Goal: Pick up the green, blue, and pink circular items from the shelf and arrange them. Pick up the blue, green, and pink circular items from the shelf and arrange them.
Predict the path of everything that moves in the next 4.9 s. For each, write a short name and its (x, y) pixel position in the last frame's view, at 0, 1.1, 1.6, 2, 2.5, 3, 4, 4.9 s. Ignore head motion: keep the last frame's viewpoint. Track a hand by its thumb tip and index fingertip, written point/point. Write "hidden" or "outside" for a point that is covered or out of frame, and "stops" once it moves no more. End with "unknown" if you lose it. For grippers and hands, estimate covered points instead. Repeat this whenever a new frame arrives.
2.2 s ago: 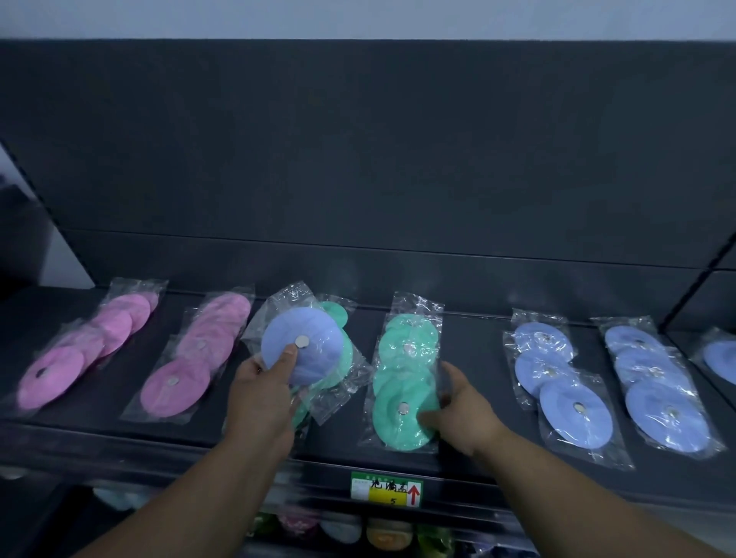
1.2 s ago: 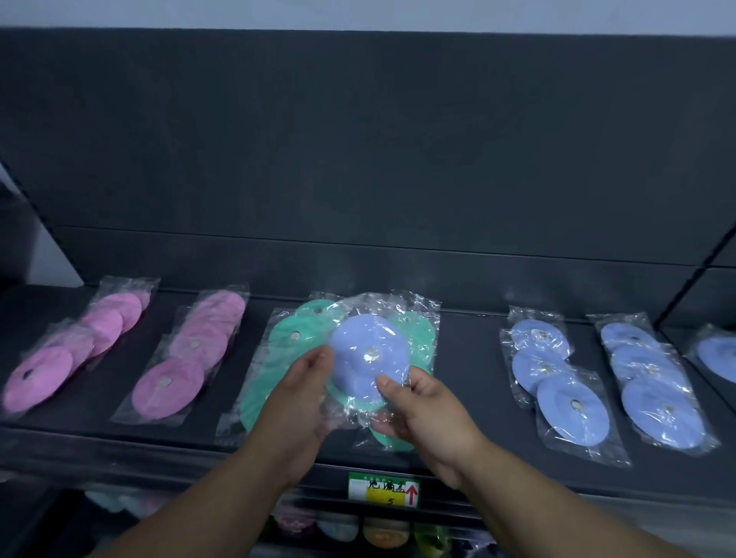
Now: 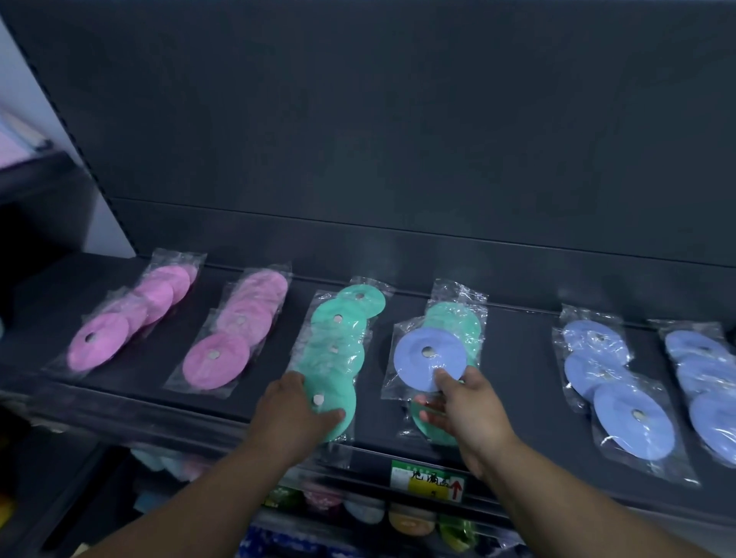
blue disc in plastic bag: (429, 358) (561, 420) (629, 450) (620, 434) (613, 428) stops
green disc in plastic bag: (323, 403) (328, 379) stops
left hand: (345, 409)/(303, 378) (559, 407)/(556, 406) (619, 441)/(592, 391) (612, 437)/(614, 389) outside outside outside outside
right hand: (437, 367)/(432, 365) (595, 403)/(604, 385) (665, 477)/(657, 421) (649, 451)/(639, 393) outside outside outside outside

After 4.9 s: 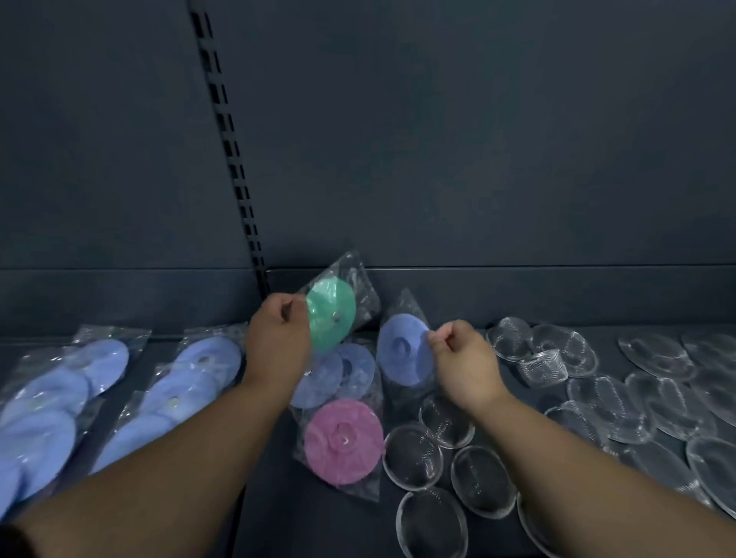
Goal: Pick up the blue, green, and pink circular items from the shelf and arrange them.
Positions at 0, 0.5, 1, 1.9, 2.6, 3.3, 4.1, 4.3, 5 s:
green disc in plastic bag: (328, 312) (284, 367) (262, 391) (320, 364) (360, 328) (295, 349) outside outside outside
pink disc in plastic bag: (344, 441) (344, 441) (344, 441) (355, 469) (349, 456) (261, 485) outside outside outside
blue disc in plastic bag: (406, 349) (311, 359) (307, 408) (340, 417) (368, 396) (301, 415) outside outside (98, 516)
blue disc in plastic bag: (355, 369) (355, 369) (351, 362) (346, 341) (351, 297) (289, 316) outside outside outside
blue disc in plastic bag: (316, 379) (316, 379) (316, 379) (303, 344) hidden hidden hidden hidden hidden
left hand: (299, 296)/(307, 304) (301, 343)/(322, 356) (284, 407)/(283, 391) (332, 386)/(286, 330) (359, 389)/(334, 323) (242, 479)/(256, 472) outside outside outside
right hand: (431, 331)/(435, 342) (315, 401)/(320, 400) (350, 372)/(378, 344) (340, 387)/(349, 360) (366, 380)/(363, 342) (292, 397)/(294, 378) outside outside (93, 502)/(114, 511)

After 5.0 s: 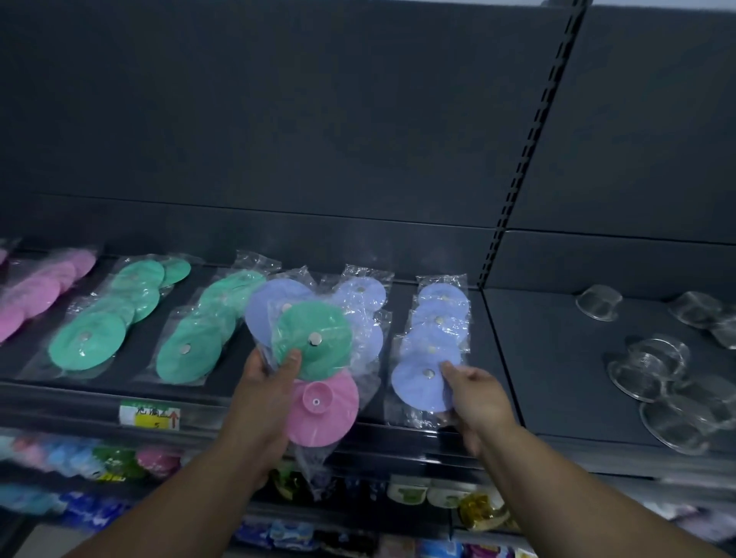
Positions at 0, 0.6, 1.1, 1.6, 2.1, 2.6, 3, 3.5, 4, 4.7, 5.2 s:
green disc in plastic bag: (313, 339) (336, 343) (384, 368) (388, 367) (387, 365) (380, 377) (337, 344) (326, 344) (349, 350) (284, 332) (269, 311)
pink disc in plastic bag: (319, 406) (342, 411) (363, 436) (367, 437) (368, 440) (360, 452) (343, 414) (333, 412) (345, 422) (306, 388) (286, 361)
blue disc in plastic bag: (425, 379) (431, 363) hidden hidden hidden hidden hidden hidden hidden (443, 343) (443, 343)
blue disc in plastic bag: (277, 308) (301, 309) (370, 314) (410, 315) (421, 314) (481, 322) (450, 374) (441, 369) stops
blue disc in plastic bag: hidden hidden hidden hidden hidden hidden (332, 305) (319, 307) (352, 311) (401, 340) (369, 356)
left hand: (299, 349)/(292, 334) (322, 352)/(315, 336) (370, 370)/(359, 344) (372, 373)/(380, 364) (371, 374)/(381, 370) (361, 382)/(372, 377) (322, 354)/(327, 348) (310, 355)/(317, 350) (333, 363)/(340, 355) (275, 344)/(279, 338) (259, 320)/(255, 318)
right hand: (440, 362)/(441, 375) (426, 385)/(413, 357) (400, 311)/(392, 326) (435, 317)/(435, 320) (438, 334)/(435, 342) (493, 362)/(493, 350) (487, 379)/(471, 382) (434, 394)/(422, 362) (429, 341)/(424, 340) (428, 304)/(427, 324) (358, 377)/(372, 336)

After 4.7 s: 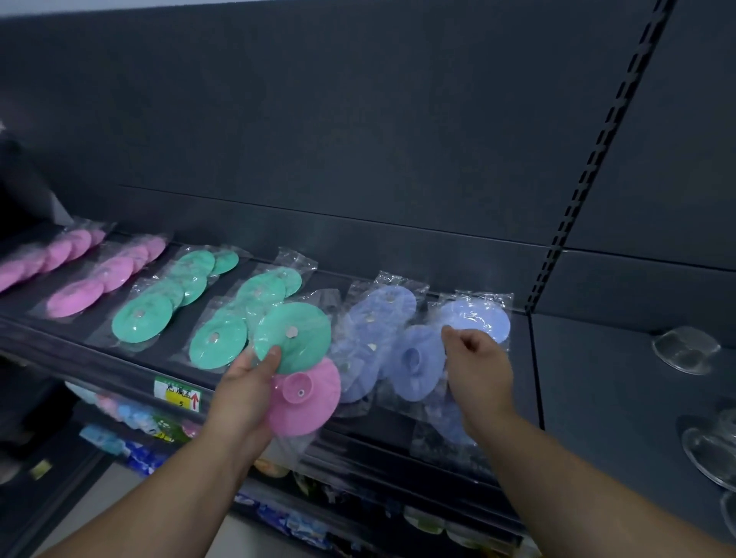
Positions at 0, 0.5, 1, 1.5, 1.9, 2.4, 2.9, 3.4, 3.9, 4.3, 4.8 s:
green disc in plastic bag: (292, 336) (283, 312) (258, 301) (255, 320) (248, 313) (167, 321) (178, 311) (57, 268) outside outside (21, 272)
pink disc in plastic bag: (301, 397) (292, 367) (250, 358) (239, 379) (234, 370) (271, 323) (206, 328) (107, 316) (53, 299) (27, 303) (33, 299)
blue disc in plastic bag: (415, 361) (382, 371) (355, 369) (348, 375) stops
left hand: (281, 347)/(288, 342) (271, 321)/(270, 318) (237, 306)/(244, 299) (231, 323)/(237, 311) (227, 319)/(232, 311) (159, 327)/(151, 325) (170, 320)/(169, 314) (39, 271)/(48, 266) outside outside (3, 274)/(18, 270)
right hand: (447, 326)/(443, 349) (364, 393)/(389, 351) (363, 363)/(386, 348) (364, 379)/(379, 364) (230, 349)/(239, 365) (268, 315)/(278, 310) (198, 317)/(202, 314) (116, 299)/(123, 305) (59, 303)/(66, 302) (24, 305)/(42, 290) (57, 269)/(70, 274)

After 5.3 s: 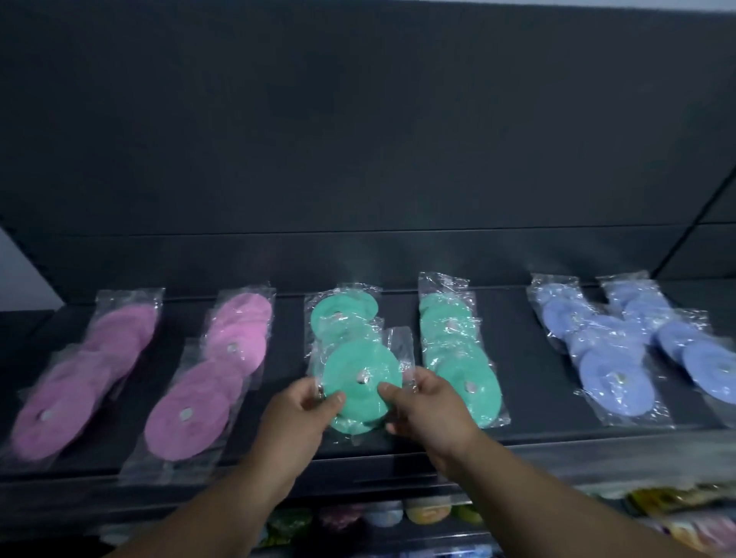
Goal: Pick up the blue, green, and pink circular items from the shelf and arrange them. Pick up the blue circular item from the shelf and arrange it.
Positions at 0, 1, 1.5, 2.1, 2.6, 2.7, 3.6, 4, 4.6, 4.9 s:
green disc in plastic bag: (351, 425) (343, 399) (347, 399) (330, 398) (338, 380) (334, 372) (330, 384) (330, 384) hidden hidden
green disc in plastic bag: (362, 379) (450, 374) (418, 378) (375, 406) (370, 407) (366, 398) (383, 406) (383, 406) hidden hidden
blue disc in plastic bag: (714, 368) (714, 368) (714, 368) (714, 368) (714, 368) (714, 368) (714, 368) (714, 368) (696, 372) (703, 373)
left hand: (343, 392)/(343, 385) (341, 425)/(308, 398) (356, 382)/(320, 342) (323, 370)/(336, 362) (355, 389)/(338, 346) (349, 377)/(325, 335) (329, 331)/(318, 307) (424, 340)/(420, 308) (672, 358)/(661, 332) (709, 361)/(675, 328)
right hand: (378, 387)/(380, 383) (457, 362)/(459, 358) (429, 370)/(442, 365) (377, 380)/(381, 368) (377, 379)/(386, 364) (377, 377)/(384, 356) (417, 358)/(426, 330) (515, 361)/(528, 341) (723, 367)/(717, 344) (729, 370)/(734, 327)

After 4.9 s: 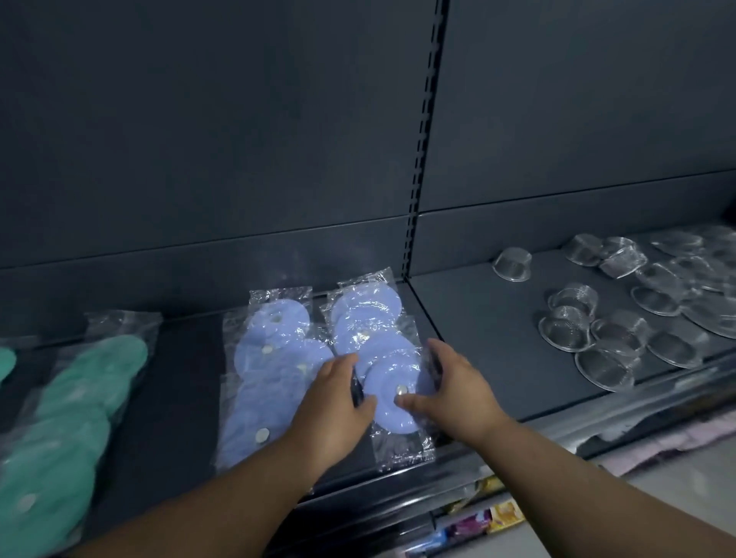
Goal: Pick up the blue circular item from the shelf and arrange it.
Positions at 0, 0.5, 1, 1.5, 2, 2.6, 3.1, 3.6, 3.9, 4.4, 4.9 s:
blue disc in plastic bag: (385, 352) (385, 338) (382, 355) (387, 360) (393, 361) (410, 363) (416, 365) (420, 352) stops
blue disc in plastic bag: (398, 394) (400, 385) (445, 330) (445, 399) (431, 391) (415, 408) (427, 404) stops
left hand: (374, 390)/(359, 348) (383, 355)/(368, 319) (358, 369)/(361, 333) (369, 370)/(350, 343) (372, 381)/(356, 348) (391, 384)/(358, 355) (376, 361)/(354, 344) (343, 319)/(327, 304) (358, 322)/(341, 302) (350, 318)/(324, 308) (386, 317)/(373, 307)
right hand: (397, 396)/(427, 335) (405, 398)/(414, 339) (462, 347)/(468, 339) (442, 359)/(423, 363) (430, 383)/(427, 364) (418, 394)/(421, 345) (416, 368)/(423, 327) (399, 341)/(402, 320) (414, 330)/(406, 318) (396, 330)/(399, 314) (417, 331)/(412, 311)

